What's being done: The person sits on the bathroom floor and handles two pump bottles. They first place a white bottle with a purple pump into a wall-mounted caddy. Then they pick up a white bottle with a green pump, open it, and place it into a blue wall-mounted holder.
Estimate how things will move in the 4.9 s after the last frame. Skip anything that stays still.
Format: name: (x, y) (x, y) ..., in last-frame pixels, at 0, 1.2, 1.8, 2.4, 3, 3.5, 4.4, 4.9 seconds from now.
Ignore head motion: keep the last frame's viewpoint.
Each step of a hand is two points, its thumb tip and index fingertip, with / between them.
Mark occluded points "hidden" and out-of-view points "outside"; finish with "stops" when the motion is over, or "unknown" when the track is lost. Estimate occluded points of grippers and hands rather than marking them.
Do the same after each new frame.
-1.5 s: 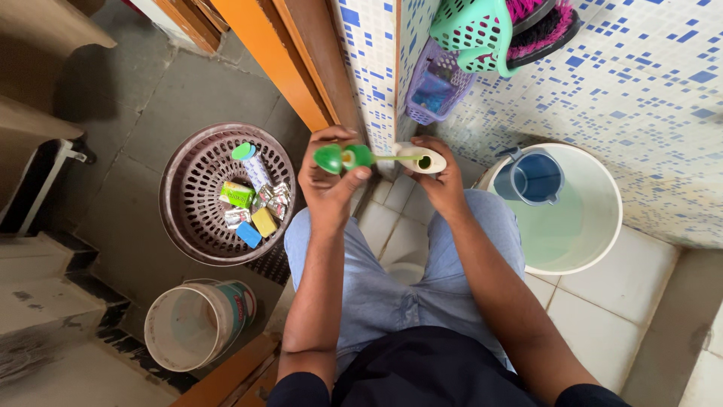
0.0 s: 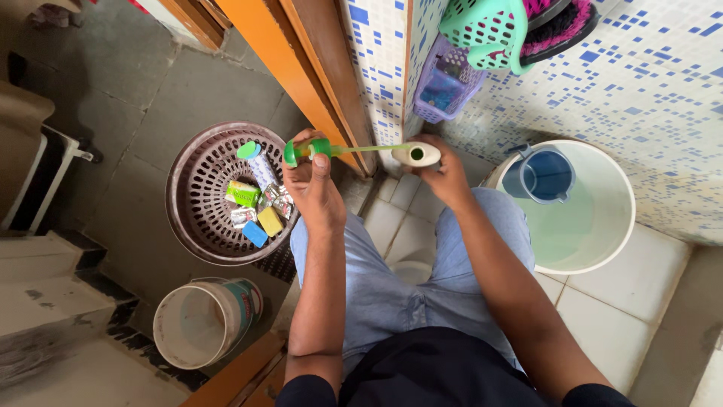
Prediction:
green pump with tube: (308, 150) (328, 153) (358, 156) (373, 149) (387, 146) (394, 139) (405, 141) (406, 140)
left hand: (322, 157)/(306, 136) (344, 159)/(326, 143) (382, 161)/(360, 152) (398, 158)/(378, 147) (407, 156)/(394, 135) (405, 155)/(403, 136) (407, 158)/(415, 140) (394, 150)/(402, 131)
right hand: (415, 172)/(415, 143) (424, 167)/(421, 139) (413, 165)/(420, 139) (408, 170)/(414, 144) (406, 174)/(408, 148) stops

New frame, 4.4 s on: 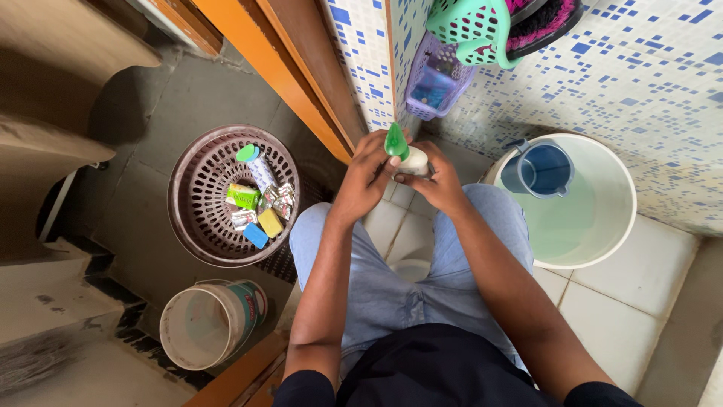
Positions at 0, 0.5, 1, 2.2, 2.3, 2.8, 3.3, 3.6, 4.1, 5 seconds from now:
white soap bottle: (412, 162) (411, 162) (410, 165) (406, 175) (406, 175) (399, 172) (403, 173) (405, 175) (407, 177) (415, 208)
green pump with tube: (396, 142) (399, 142) (399, 145) (409, 144) (411, 146) (403, 143) (410, 147) (413, 148) (415, 150) (420, 163)
left hand: (399, 159)/(406, 142) (386, 152)/(394, 133) (386, 146)/(394, 139) (406, 174)/(402, 151) (406, 176)/(402, 153) (400, 171)/(395, 151) (407, 174)/(400, 153) (409, 177)/(403, 154) (412, 179)/(405, 157) (408, 191)/(415, 182)
right hand: (397, 179)/(404, 151) (395, 179)/(403, 151) (397, 181)/(403, 156) (426, 151)/(417, 139) (422, 152)/(413, 142) (416, 163)/(424, 148) (417, 161)/(418, 137) (413, 164)/(415, 143) (411, 167)/(417, 145) (422, 178)/(406, 161)

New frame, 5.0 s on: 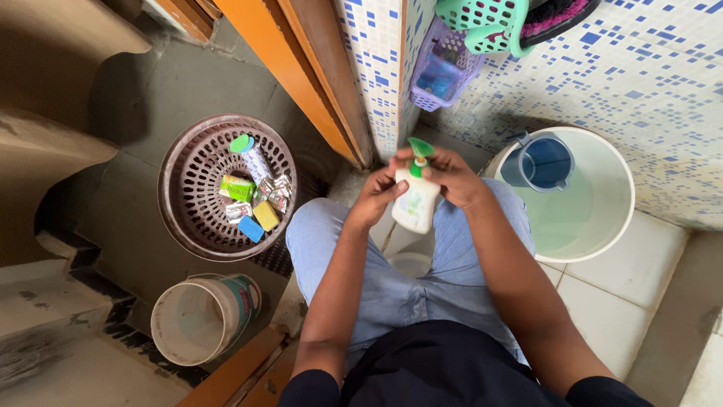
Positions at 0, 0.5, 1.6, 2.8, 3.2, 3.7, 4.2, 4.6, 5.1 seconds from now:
white soap bottle: (415, 201) (417, 201) (411, 188) (407, 209) (407, 200) (399, 172) (407, 187) (407, 187) (404, 199)
green pump with tube: (419, 156) (423, 155) (421, 157) (414, 168) (415, 158) (387, 156) (377, 172) (378, 175) (379, 178)
left hand: (406, 184)/(413, 174) (418, 196)/(414, 178) (418, 192)/(412, 168) (406, 202)/(406, 186) (410, 191)/(412, 166) (411, 174)/(395, 148) (418, 177)/(417, 167) (419, 188)/(420, 178) (416, 204)/(410, 202)
right hand: (422, 171)/(404, 153) (428, 174)/(412, 162) (422, 171)/(407, 145) (417, 186)/(404, 179) (417, 173)/(403, 165) (396, 188)/(396, 161) (394, 202)/(395, 176) (396, 205)/(392, 177) (404, 217)/(388, 189)

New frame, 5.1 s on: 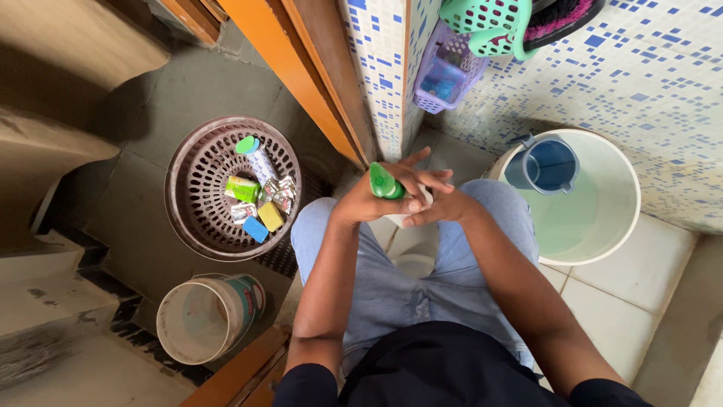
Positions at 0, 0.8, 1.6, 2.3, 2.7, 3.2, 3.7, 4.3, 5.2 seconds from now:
white soap bottle: (409, 206) (415, 195) (437, 180) (441, 134) (469, 144) hidden hidden hidden hidden
green pump with tube: (385, 183) (391, 157) (450, 131) (449, 109) (474, 168) hidden hidden hidden hidden
left hand: (420, 210)/(415, 208) (425, 170)/(424, 165) (447, 174)/(448, 141) (434, 154)/(434, 96) (509, 191)/(499, 40) unknown
right hand: (408, 224)/(393, 196) (439, 176)/(403, 173) (482, 160)/(435, 148) (423, 154)/(440, 115) (446, 203)/(447, 123) unknown

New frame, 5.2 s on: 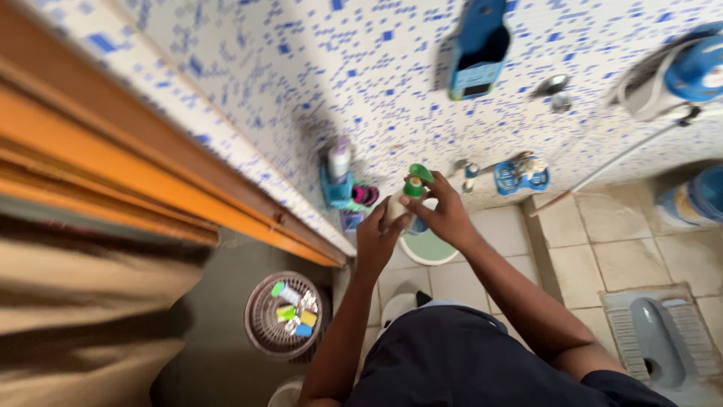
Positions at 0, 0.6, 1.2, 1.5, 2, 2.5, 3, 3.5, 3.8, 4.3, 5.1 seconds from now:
white soap bottle: (399, 210) (478, 148) (513, 47) (501, 19) (488, 20) (475, 36) (475, 35) (476, 41) (479, 43) (487, 40) (483, 38)
green pump with tube: (417, 180) (507, 126) (568, 27) outside outside (488, 11) (491, 4) (490, 14) (498, 17) (495, 11) (493, 9)
left hand: (406, 216)/(394, 197) (477, 163)/(476, 137) (466, 65)/(465, 58) (466, 70)/(468, 63) (464, 71)/(468, 61) (463, 68)/(467, 63) (465, 67)/(463, 65) (468, 69)/(463, 65) (470, 71)/(464, 68) (475, 55)/(468, 25) (467, 54)/(467, 31)
right hand: (405, 203)/(410, 177) (487, 145)/(503, 116) (540, 33)/(559, 10) outside outside (471, 27)/(495, 14) (474, 20)/(496, 16) (478, 27)/(498, 20) (480, 35)/(502, 24) (496, 43)/(507, 12) (491, 47)/(504, 16)

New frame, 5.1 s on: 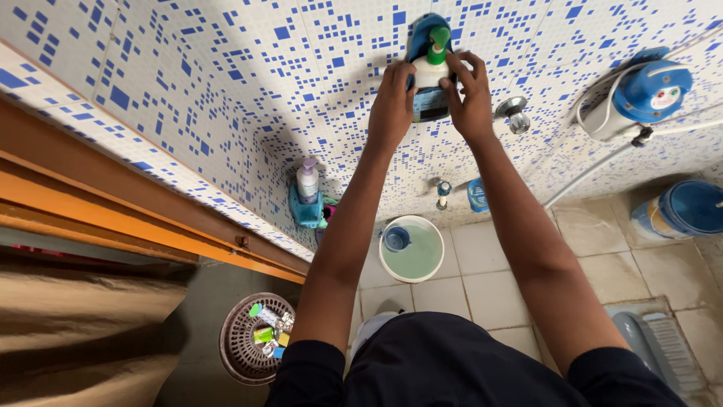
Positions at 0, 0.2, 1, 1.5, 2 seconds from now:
left hand: (417, 88)/(413, 67) (413, 96)/(402, 63) (409, 98)/(399, 67) (410, 100)/(400, 68) (406, 163)/(392, 138)
right hand: (440, 81)/(449, 52) (449, 92)/(475, 60) (420, 61)/(439, 48) (421, 66)/(441, 53) (433, 106)/(468, 83)

